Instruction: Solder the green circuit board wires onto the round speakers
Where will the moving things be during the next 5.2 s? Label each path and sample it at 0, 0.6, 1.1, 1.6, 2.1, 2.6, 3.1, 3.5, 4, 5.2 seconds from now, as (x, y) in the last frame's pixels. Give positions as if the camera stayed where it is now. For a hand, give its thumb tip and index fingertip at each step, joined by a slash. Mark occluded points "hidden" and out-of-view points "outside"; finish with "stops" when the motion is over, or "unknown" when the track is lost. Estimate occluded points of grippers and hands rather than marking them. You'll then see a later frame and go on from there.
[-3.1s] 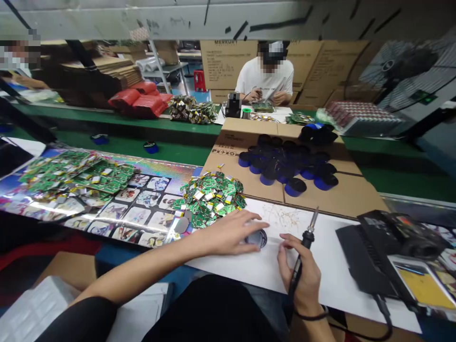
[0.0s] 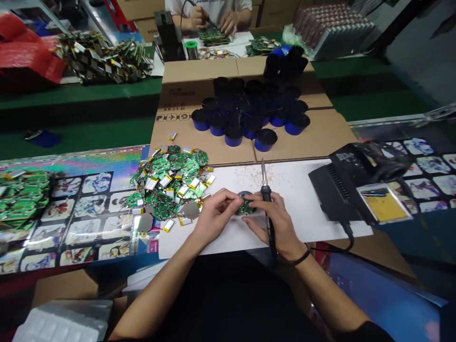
black soldering iron: (269, 217) (278, 206) (278, 208) (272, 214) (269, 218) (311, 214) (315, 228) (311, 226) (310, 225) (319, 230)
right hand: (248, 214)/(249, 206) (251, 204)/(257, 196) (249, 203)/(258, 196) (248, 209)/(252, 202) (248, 216)/(249, 209) (306, 211)/(301, 192) (287, 220)/(290, 214) (280, 218)/(283, 214) (279, 218)/(282, 215) (289, 217)/(292, 216)

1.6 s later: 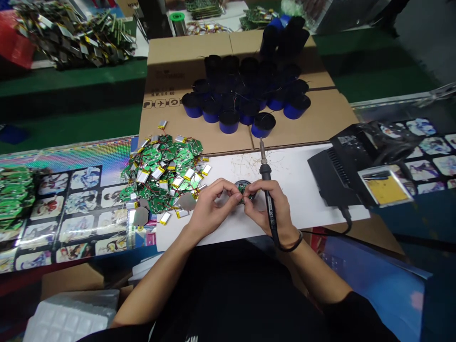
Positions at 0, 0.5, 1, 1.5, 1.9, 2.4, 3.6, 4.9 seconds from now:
black soldering iron: (270, 201) (267, 206) (311, 200) (314, 213) (310, 212) (308, 211) (318, 216) (273, 197)
right hand: (245, 198)/(249, 190) (246, 205)/(246, 198) (306, 197)/(300, 178) (285, 207)/(288, 201) (278, 206)/(281, 202) (277, 205)/(280, 202) (287, 204)/(291, 203) (249, 197)/(251, 187)

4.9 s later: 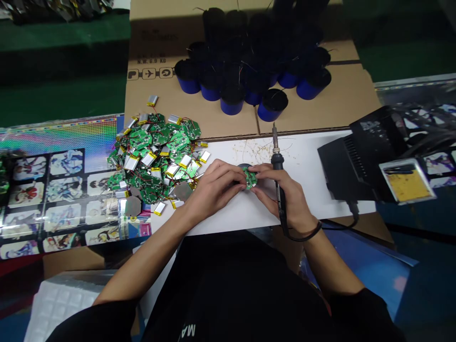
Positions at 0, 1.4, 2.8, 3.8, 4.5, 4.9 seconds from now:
black soldering iron: (280, 190) (321, 235) (321, 235) (322, 232) (328, 243) (338, 220)
right hand: (253, 189)/(256, 179) (290, 218)/(287, 207) (290, 217)/(287, 206) (291, 215)/(284, 207) (293, 219)/(287, 209) (313, 208)/(328, 194)

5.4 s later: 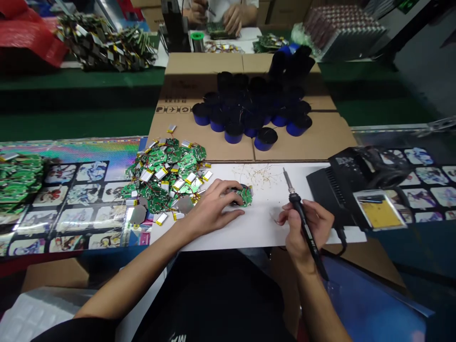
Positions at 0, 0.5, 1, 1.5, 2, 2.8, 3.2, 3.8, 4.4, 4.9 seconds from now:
black soldering iron: (304, 226) (294, 225) (296, 228) (299, 220) (289, 222) (260, 185) (289, 193) (288, 204) (281, 223) (264, 222)
round blue speaker: (241, 196) (219, 177) (130, 120) (98, 118) stops
green circuit board with battery: (244, 196) (219, 174) (129, 113) (95, 112) stops
round blue speaker: (234, 133) (234, 133) (234, 133) (233, 132) (201, 163) (223, 213) (221, 213) (221, 212) (226, 207) (233, 204)
green circuit board with battery: hidden hidden hidden hidden hidden (217, 183) (223, 171) (255, 195) (254, 209) (236, 209)
green circuit board with battery: hidden hidden hidden hidden hidden (204, 186) (210, 186) (219, 186) stops
left hand: (242, 210)/(241, 205) (215, 188)/(207, 181) (134, 123)/(121, 115) (228, 140)/(229, 126) (198, 177)/(187, 168) (225, 231)/(227, 219) (233, 173)/(225, 164) (231, 212)/(232, 180) (226, 220)/(235, 195) (226, 209)/(231, 207)
right hand: (293, 210)/(304, 203) (277, 212)/(281, 210) (279, 213)/(282, 211) (286, 210)/(293, 201) (260, 213)/(269, 207) (237, 182)/(241, 176) (258, 188)/(269, 179) (250, 211)/(266, 195) (251, 223)/(262, 209) (244, 219)/(242, 214)

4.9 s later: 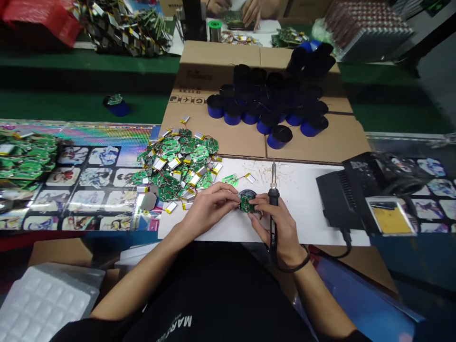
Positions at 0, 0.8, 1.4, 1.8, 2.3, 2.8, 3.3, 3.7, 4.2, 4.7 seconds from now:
black soldering iron: (274, 219) (275, 227) (266, 221) (274, 208) (272, 207) (268, 214) (271, 218) (277, 222) (315, 216) (314, 227)
left hand: (236, 203)/(241, 201) (244, 198)/(243, 184) (246, 198)/(243, 197) (247, 199)/(246, 197) (246, 199)/(245, 198) (241, 200)/(239, 202) (242, 209)/(242, 208) (243, 206)/(243, 207) (239, 204)/(242, 207) (240, 203)/(242, 207)
right hand: (252, 214)/(253, 208) (253, 218)/(250, 216) (249, 216)/(243, 212) (252, 204)/(254, 198) (251, 200)/(255, 194) (249, 212)/(249, 205) (251, 216)/(251, 210) (255, 217)/(254, 211) (298, 207)/(301, 194) (283, 217)/(285, 212)

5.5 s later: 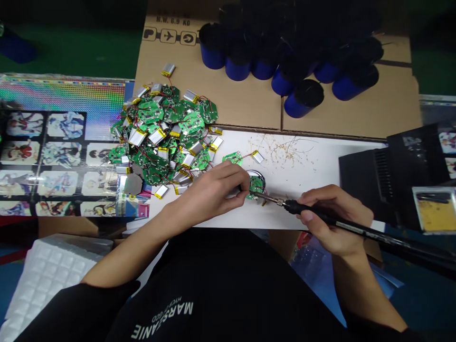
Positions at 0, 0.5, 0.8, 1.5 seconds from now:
black soldering iron: (342, 224) (354, 221) (337, 219) (289, 204)
right hand: (295, 207)/(300, 203) (322, 205)/(331, 197) (332, 227)/(324, 190) (258, 200)/(264, 190)

